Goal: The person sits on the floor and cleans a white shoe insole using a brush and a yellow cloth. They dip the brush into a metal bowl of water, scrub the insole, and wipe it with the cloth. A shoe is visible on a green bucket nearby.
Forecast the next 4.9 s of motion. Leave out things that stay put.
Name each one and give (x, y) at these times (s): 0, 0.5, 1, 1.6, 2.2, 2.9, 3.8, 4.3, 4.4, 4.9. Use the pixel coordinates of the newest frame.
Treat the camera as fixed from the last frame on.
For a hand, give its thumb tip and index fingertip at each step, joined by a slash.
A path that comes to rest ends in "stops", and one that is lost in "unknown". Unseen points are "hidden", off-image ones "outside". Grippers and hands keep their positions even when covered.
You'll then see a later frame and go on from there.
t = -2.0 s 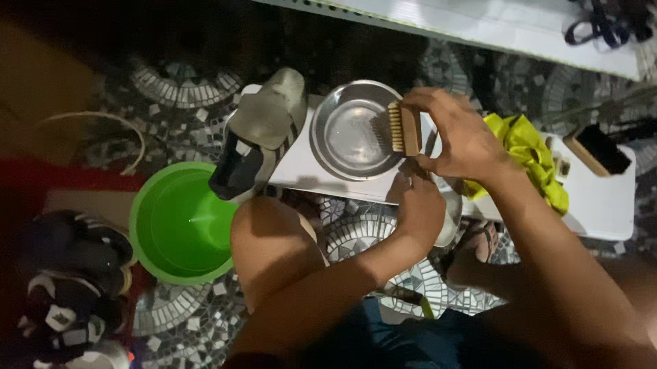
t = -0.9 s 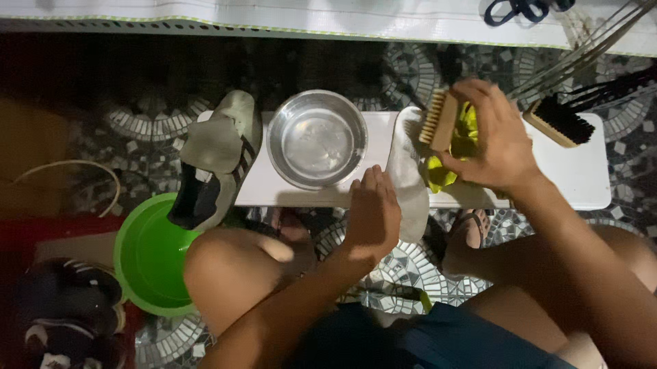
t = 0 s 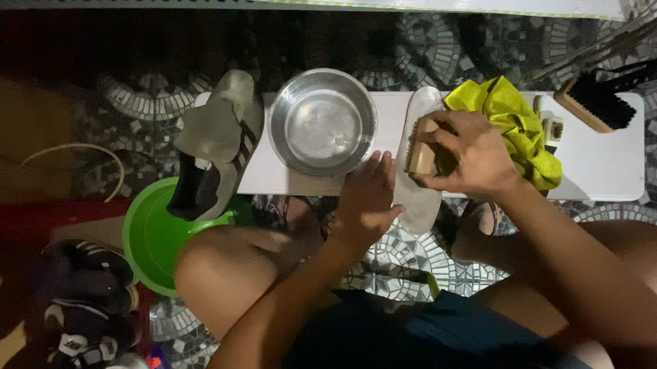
wooden brush with pale bristles: (422, 149) (413, 168) (413, 159) (412, 164) (418, 145) (412, 168) (425, 146) (432, 150) (427, 166) (446, 150)
right hand: (420, 166)/(430, 135) (414, 184)/(424, 148) (410, 178)/(421, 141) (409, 182)/(419, 149) (412, 167)/(423, 137) (404, 185)/(413, 155) (416, 161)/(430, 135) (428, 182)/(432, 143) (419, 181)/(429, 149) (434, 166)/(454, 128)

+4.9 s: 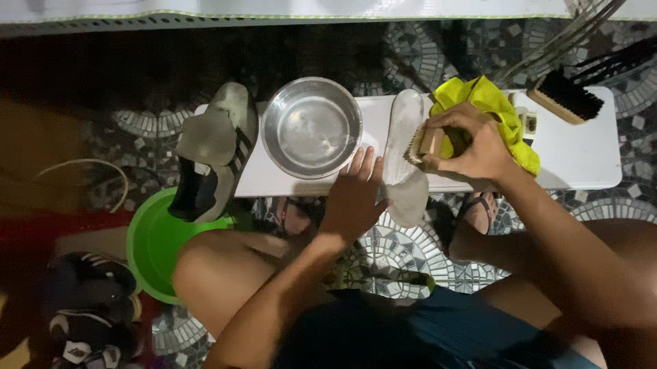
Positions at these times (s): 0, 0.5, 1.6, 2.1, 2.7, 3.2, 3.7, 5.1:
wooden brush with pale bristles: (426, 144) (451, 141) (428, 130) (425, 133) (425, 121) (413, 127) (409, 132) (404, 135)
yellow cloth: (491, 113) (511, 108) (507, 127) stops
left hand: (389, 203)/(381, 159) (400, 198)/(380, 157) stops
right hand: (416, 159)/(432, 123) (449, 161)/(457, 125) (415, 157)/(427, 129) (417, 157)/(423, 123) (416, 146)/(427, 114) (401, 151)/(409, 120) (397, 157)/(405, 125) (394, 156)/(407, 128)

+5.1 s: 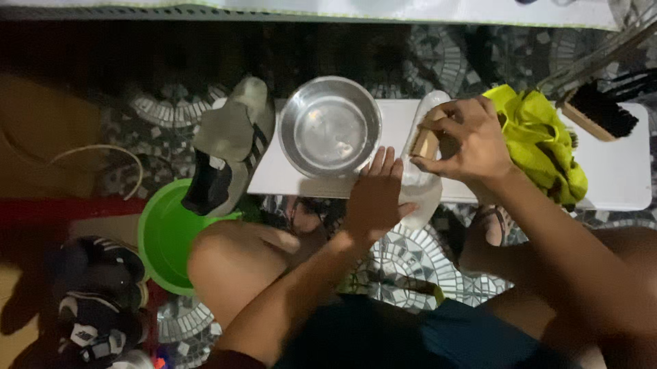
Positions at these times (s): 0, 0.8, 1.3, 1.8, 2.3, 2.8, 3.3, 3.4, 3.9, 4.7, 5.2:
wooden brush with pale bristles: (425, 140) (421, 149) (419, 156) (419, 160) (429, 166) (433, 164) (445, 132) (465, 110) (460, 111) (358, 130) (335, 140)
white shoe insole: (419, 164) (418, 165) (418, 164) (420, 160) (417, 157) (417, 157) (421, 160) (422, 162) (427, 169) (429, 184) (429, 184)
left hand: (416, 206)/(399, 159) (416, 208)/(400, 160) (418, 208)/(400, 161) (417, 207)/(400, 159) (416, 207)/(400, 160) (417, 207)/(400, 160) (416, 210)/(401, 161) (415, 213)/(401, 163) (420, 210)/(405, 162) (435, 220)/(408, 168) (430, 210)/(400, 203)
right hand: (412, 162)/(429, 133) (414, 168)/(423, 141) (410, 177)/(417, 148) (413, 171)/(421, 152) (428, 173)/(436, 144) (431, 170)/(439, 148) (440, 145)/(450, 115) (468, 120)/(478, 93) (467, 109)/(470, 96) (358, 161)/(362, 112) (334, 164)/(332, 125)

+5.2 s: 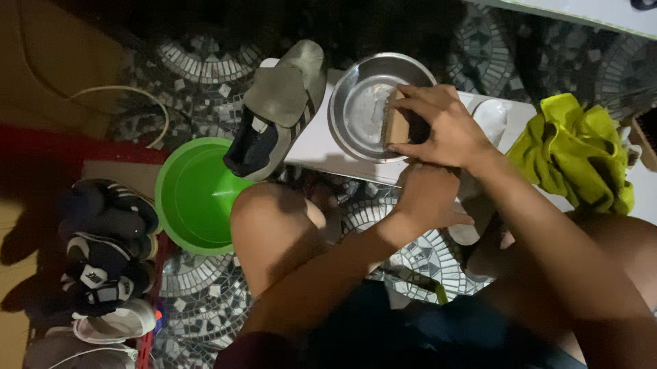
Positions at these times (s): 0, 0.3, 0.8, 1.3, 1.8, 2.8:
wooden brush with pale bristles: (395, 121) (392, 123) (390, 120) (397, 120) (385, 109) (394, 122)
left hand: (479, 209)/(445, 197) (476, 210)/(447, 199) (460, 210)/(441, 199) (458, 207)/(439, 199) (455, 216)/(441, 201) (454, 207)/(435, 203)
right hand: (389, 147)/(395, 105) (387, 148)/(391, 106) (386, 147)/(392, 109) (387, 147)/(396, 110) (376, 133)/(385, 93) (384, 147)/(403, 119)

